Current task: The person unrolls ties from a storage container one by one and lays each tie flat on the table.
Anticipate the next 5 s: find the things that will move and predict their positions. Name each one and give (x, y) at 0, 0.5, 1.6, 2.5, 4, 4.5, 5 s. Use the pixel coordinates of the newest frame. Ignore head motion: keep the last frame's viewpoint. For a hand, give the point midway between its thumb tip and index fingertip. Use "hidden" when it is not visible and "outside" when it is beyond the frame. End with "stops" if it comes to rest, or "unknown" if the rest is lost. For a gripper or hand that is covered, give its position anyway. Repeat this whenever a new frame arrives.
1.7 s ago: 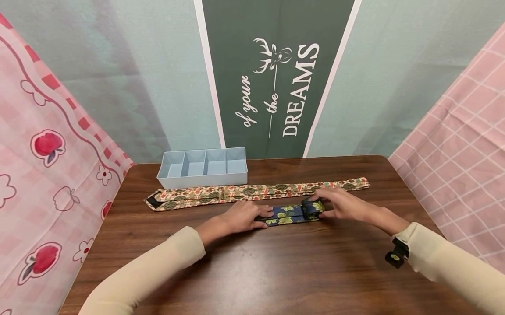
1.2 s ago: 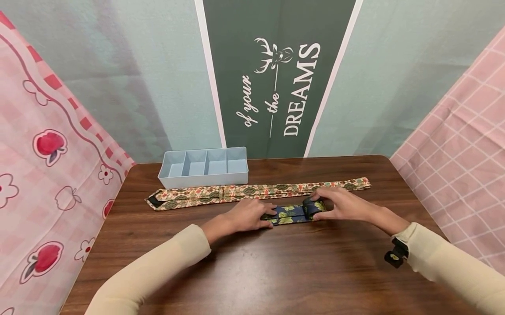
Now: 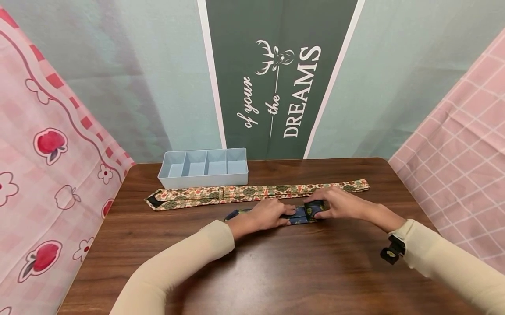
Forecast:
navy tie with green flowers: (297, 215) (292, 214) (291, 213) (307, 213) (298, 213) (292, 212) (291, 212)
left hand: (300, 220) (292, 219) (293, 217) (311, 218) (299, 218) (293, 218) (292, 218)
right hand: (316, 211) (322, 212) (324, 213) (324, 208) (329, 208) (334, 209) (337, 208)

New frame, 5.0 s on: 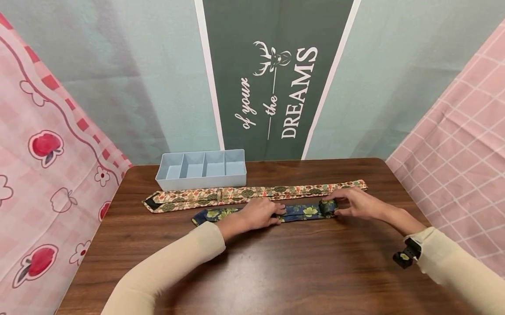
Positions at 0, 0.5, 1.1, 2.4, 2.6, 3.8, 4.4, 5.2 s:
navy tie with green flowers: (290, 213) (243, 212) (249, 213) (242, 214) (239, 214) (245, 211) stops
left hand: (290, 218) (305, 217) (316, 216) (303, 218) (299, 217) (313, 211) stops

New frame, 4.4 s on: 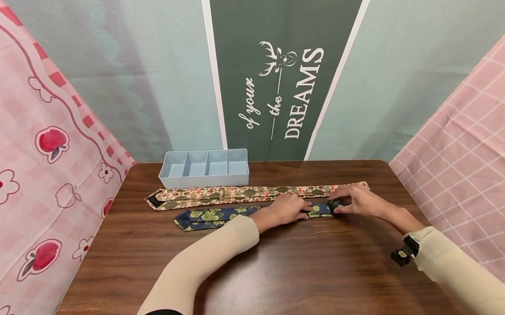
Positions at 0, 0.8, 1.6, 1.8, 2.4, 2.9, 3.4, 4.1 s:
navy tie with green flowers: (251, 211) (249, 211) (241, 211) (240, 211) (241, 210) (252, 210) stops
left hand: (318, 216) (315, 215) (305, 214) (303, 214) (308, 212) (326, 215) (326, 216) (321, 215)
right hand: (338, 208) (344, 208) (349, 208) (351, 208) (347, 208) (344, 206) (345, 207) (349, 206)

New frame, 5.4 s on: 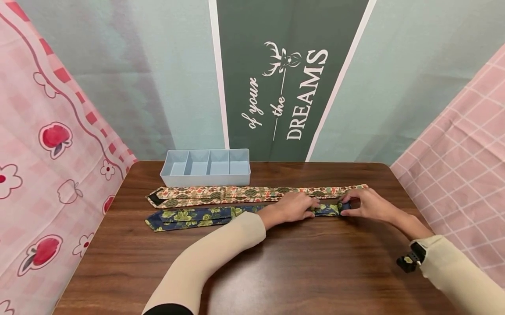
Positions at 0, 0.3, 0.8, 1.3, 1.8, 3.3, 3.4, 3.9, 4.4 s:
left hand: (325, 213) (329, 213) (329, 214) (326, 214) (325, 214) (324, 213) (323, 213) (315, 215) (309, 216)
right hand: (349, 211) (349, 211) (352, 209) (357, 212) (362, 209) (373, 209) (374, 210) (376, 211) (378, 212)

